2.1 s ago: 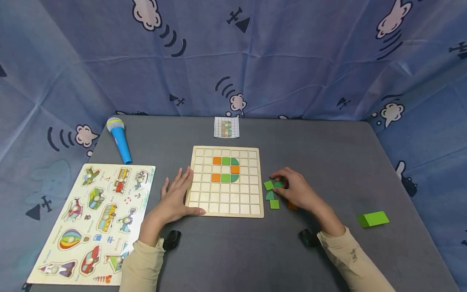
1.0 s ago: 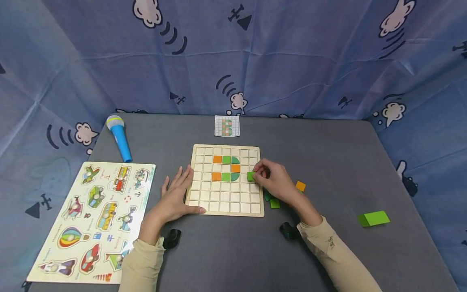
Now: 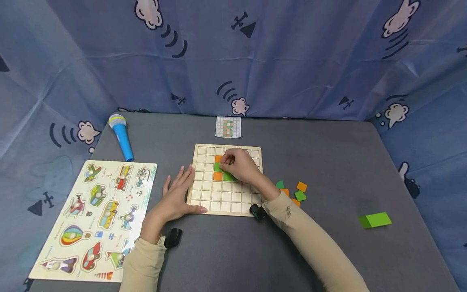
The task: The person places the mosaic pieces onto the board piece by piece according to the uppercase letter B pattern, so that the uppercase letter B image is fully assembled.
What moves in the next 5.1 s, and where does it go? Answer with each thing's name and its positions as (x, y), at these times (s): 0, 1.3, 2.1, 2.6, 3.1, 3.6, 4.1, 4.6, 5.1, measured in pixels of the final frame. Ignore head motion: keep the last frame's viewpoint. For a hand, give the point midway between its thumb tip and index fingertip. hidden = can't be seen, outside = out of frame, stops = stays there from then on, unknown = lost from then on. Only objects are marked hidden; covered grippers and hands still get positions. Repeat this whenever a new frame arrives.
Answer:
green square tile: (276, 204) (276, 204) (282, 200) (279, 190) (251, 184) (224, 187) (216, 185) stops
right hand: (228, 166) (265, 187) (286, 196) (286, 192) (258, 183) (233, 186) (226, 185) (226, 186) (241, 188)

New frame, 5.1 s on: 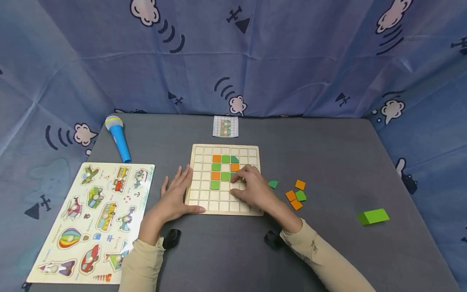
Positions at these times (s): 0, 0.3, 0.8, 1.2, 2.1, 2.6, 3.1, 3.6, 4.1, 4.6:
orange square tile: (300, 185) (300, 185) (300, 185) (296, 186) (250, 182) (228, 185) stops
right hand: (240, 187) (263, 184) (293, 188) (299, 185) (258, 183) (238, 184) (233, 182) (237, 184) (271, 183) (294, 187)

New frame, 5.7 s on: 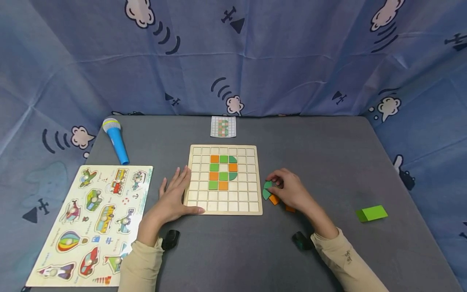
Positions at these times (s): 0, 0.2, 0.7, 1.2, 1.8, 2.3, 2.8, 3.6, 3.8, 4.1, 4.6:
teal quarter-circle tile: (268, 185) (266, 182) (263, 174) (238, 183) (231, 186) stops
green square tile: (288, 192) (288, 192) (288, 192) (288, 192) (288, 192) (288, 192) (282, 190) (277, 189) (271, 188) (258, 189) (239, 194)
right hand: (275, 185) (272, 183) (266, 175) (248, 183) (242, 186) (250, 188) (278, 184) (286, 191) (279, 190) (266, 192) (247, 196)

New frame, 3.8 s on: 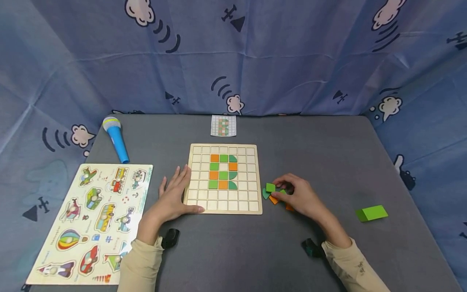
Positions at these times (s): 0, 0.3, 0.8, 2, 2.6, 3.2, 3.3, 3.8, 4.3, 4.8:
green square tile: (271, 187) (257, 189) (238, 193) (233, 195) stops
orange square tile: (274, 200) (274, 200) (274, 200) (274, 200) (274, 200) (274, 200) (274, 200) (274, 200) (269, 197) (256, 187)
green square tile: (282, 192) (282, 192) (282, 192) (282, 192) (283, 194) (284, 196) (285, 199) (279, 200) (278, 204) (278, 204)
right hand: (279, 189) (266, 191) (247, 196) (241, 196) (262, 195) (282, 197) (284, 197) (280, 199) (276, 198) (263, 188)

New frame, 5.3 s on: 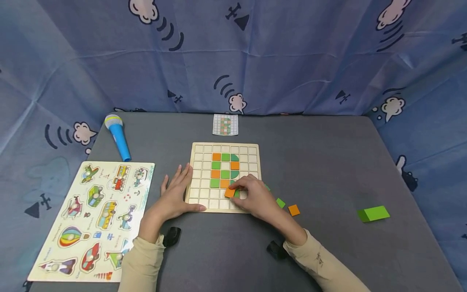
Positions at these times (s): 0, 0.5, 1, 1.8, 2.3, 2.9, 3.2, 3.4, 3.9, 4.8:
orange square tile: (230, 193) (219, 197) (214, 193) stops
teal quarter-circle tile: (267, 188) (267, 188) (267, 188) (267, 188) (269, 189) (244, 199) (238, 203) (236, 204) stops
right hand: (238, 194) (228, 198) (224, 194) (263, 189) (271, 191) (252, 199) (247, 201) (245, 202) (243, 201) (283, 200)

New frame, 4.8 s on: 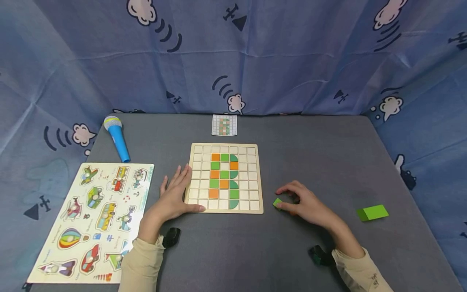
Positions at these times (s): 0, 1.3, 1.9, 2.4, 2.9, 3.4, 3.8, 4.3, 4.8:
orange square tile: hidden (281, 203) (276, 198) (240, 192) (223, 203) stops
green square tile: (277, 202) (277, 202) (277, 202) (277, 202) (277, 202) (277, 202) (277, 202) (271, 198) (251, 192)
right hand: (282, 199) (288, 196) (279, 200) (245, 194) (231, 203) (237, 202) (259, 203) (276, 200) (253, 196)

